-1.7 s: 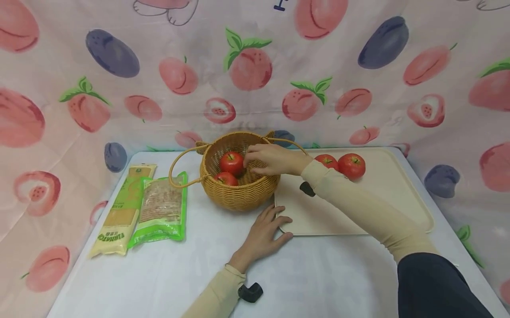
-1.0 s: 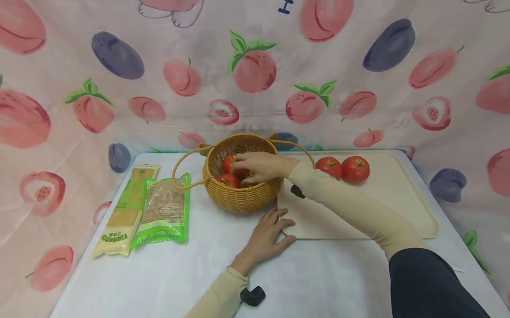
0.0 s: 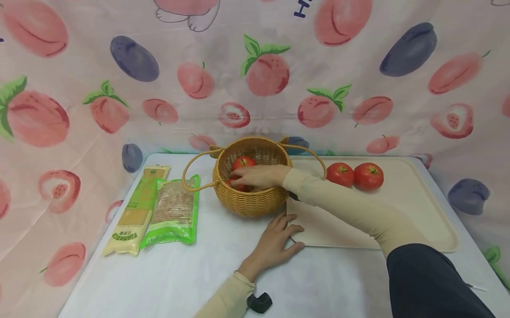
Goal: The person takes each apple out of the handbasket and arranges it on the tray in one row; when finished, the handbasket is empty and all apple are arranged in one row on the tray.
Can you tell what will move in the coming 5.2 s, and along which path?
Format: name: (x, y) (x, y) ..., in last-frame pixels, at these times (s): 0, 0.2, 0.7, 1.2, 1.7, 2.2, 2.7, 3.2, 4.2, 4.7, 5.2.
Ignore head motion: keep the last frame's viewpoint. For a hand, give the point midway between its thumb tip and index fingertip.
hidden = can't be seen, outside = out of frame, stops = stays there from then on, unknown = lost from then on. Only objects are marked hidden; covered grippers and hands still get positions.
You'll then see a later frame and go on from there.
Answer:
red apple: (238, 185) (238, 185) (237, 186) (240, 187) (243, 187) (247, 185) (255, 178) (262, 171) (271, 165) (278, 157) (290, 154)
right hand: (237, 189) (233, 189) (233, 190) (236, 190) (239, 194) (241, 193) (251, 181) (258, 173) (265, 166) (274, 156) (287, 153)

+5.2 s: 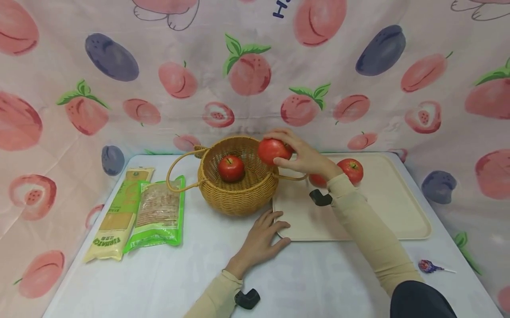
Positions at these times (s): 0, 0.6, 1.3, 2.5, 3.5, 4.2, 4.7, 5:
red apple: (274, 152) (292, 152) (312, 156) (345, 160) (365, 159) (372, 163) (375, 165) (377, 167)
right hand: (270, 150) (288, 151) (308, 156) (338, 159) (358, 154) (366, 159) (370, 161) (371, 164)

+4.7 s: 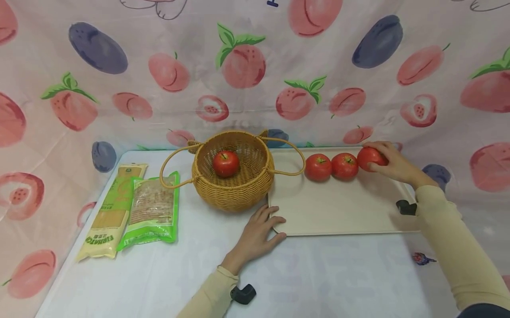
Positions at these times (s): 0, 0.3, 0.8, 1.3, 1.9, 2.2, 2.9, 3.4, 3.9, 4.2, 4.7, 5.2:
red apple: (371, 159) (373, 161) (372, 162) (365, 164) stops
right hand: (366, 155) (367, 158) (366, 160) (359, 162) (354, 164) (355, 160) (353, 154) (341, 147) (324, 145) (314, 145) (296, 147) (281, 150)

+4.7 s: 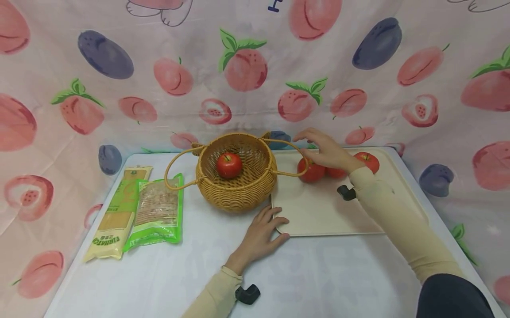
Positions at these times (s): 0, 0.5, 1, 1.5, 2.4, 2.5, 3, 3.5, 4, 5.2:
right hand: (298, 148) (283, 151) (271, 153) (261, 153) (243, 159) (239, 161) (233, 164) (229, 166) (228, 167) (228, 172)

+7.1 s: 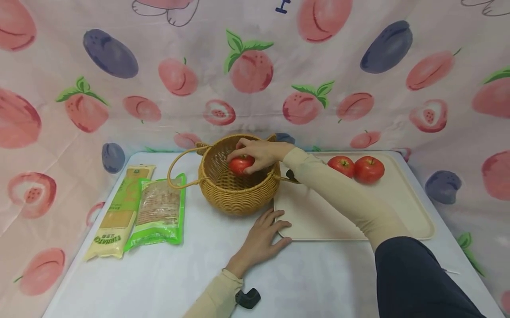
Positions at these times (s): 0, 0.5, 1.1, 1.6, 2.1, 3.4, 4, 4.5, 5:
red apple: (242, 163) (247, 159) (252, 158) (258, 154) (268, 149) (321, 149) (345, 152) (361, 154) (378, 156)
right hand: (238, 166) (241, 162) (246, 159) (254, 154) (266, 148) (317, 149) (339, 150) (355, 152) (372, 153)

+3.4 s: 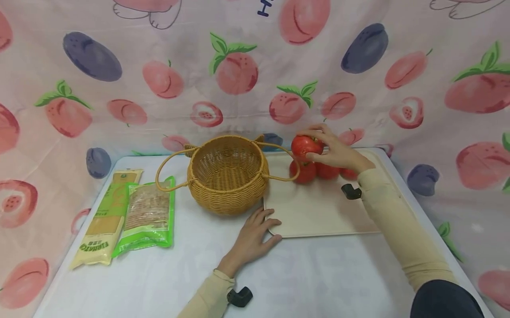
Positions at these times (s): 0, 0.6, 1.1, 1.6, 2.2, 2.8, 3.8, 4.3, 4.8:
red apple: (307, 148) (330, 149) (345, 151) (361, 153) (373, 153) (380, 154) (382, 163) (379, 166) (377, 165)
right hand: (303, 147) (324, 148) (339, 149) (355, 150) (368, 151) (375, 151) (375, 159) (373, 163) (374, 159)

